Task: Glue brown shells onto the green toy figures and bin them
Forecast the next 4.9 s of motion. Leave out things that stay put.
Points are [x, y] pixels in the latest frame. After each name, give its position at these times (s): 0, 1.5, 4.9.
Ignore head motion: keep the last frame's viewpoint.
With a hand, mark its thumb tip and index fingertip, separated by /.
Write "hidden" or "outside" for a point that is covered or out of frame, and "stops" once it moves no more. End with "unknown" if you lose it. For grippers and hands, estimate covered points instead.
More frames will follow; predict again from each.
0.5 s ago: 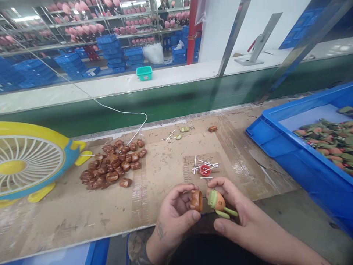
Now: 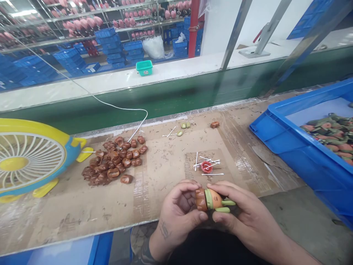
green and orange toy figure: [216, 200] [221, 207] hidden
left hand: [208, 220]/[196, 190] [220, 222]/[207, 196] [93, 262]/[95, 255]
right hand: [213, 213]/[207, 190] [224, 222]/[205, 188] [244, 216]/[253, 229]

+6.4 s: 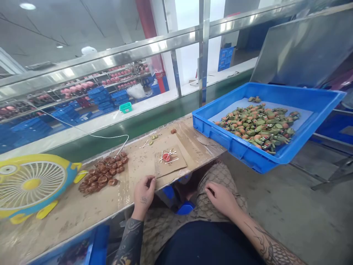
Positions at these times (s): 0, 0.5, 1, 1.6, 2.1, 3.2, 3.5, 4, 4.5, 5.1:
brown shell: [113, 182] [113, 182] [113, 182] [113, 182] [116, 184] [146, 169] [151, 168] [154, 167] [155, 169] [152, 166]
white cotton swab: [172, 157] [172, 157] [172, 157] [172, 157] [172, 158] [167, 151] [167, 151] [159, 157] [161, 158] [169, 151]
left hand: [155, 179]/[156, 179] [153, 177]/[155, 179] [155, 178]/[156, 179] [156, 183]/[158, 184] [119, 185]/[118, 183] [149, 173]/[146, 164] [156, 174]/[151, 165] [159, 174]/[154, 162] [159, 174]/[156, 163] [154, 169]/[152, 165]
right hand: [207, 189]/[207, 194] [200, 191]/[202, 197] [203, 195]/[204, 194] [186, 164]/[188, 161] [171, 157]/[173, 157] [168, 150]/[169, 152] [169, 151]/[170, 152] [161, 154]/[161, 157] [164, 155]/[163, 157] [170, 149]/[171, 151]

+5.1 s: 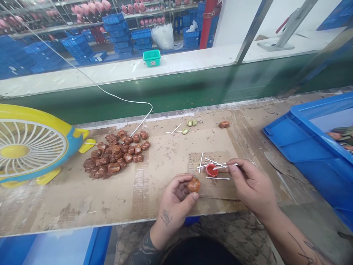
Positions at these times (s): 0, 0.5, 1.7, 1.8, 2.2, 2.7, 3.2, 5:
brown shell: [194, 185] [199, 188] [197, 189] [198, 189] [199, 192] [193, 185] [201, 187] [195, 191]
white cotton swab: [226, 166] [215, 182] [217, 184] [214, 185] [214, 182] [220, 169] [217, 182] [221, 167]
left hand: [198, 194]/[191, 179] [204, 196]/[199, 180] [205, 199]/[195, 182] [205, 201]/[197, 183] [206, 202]/[197, 183] [193, 187]/[194, 178] [198, 187]/[201, 179] [196, 191]/[193, 182]
right hand: [230, 165]/[226, 166] [220, 179]/[216, 182] [225, 180]/[221, 183] [220, 182]/[216, 186] [220, 180]/[216, 184] [224, 167]/[221, 167] [222, 179]/[218, 183] outside

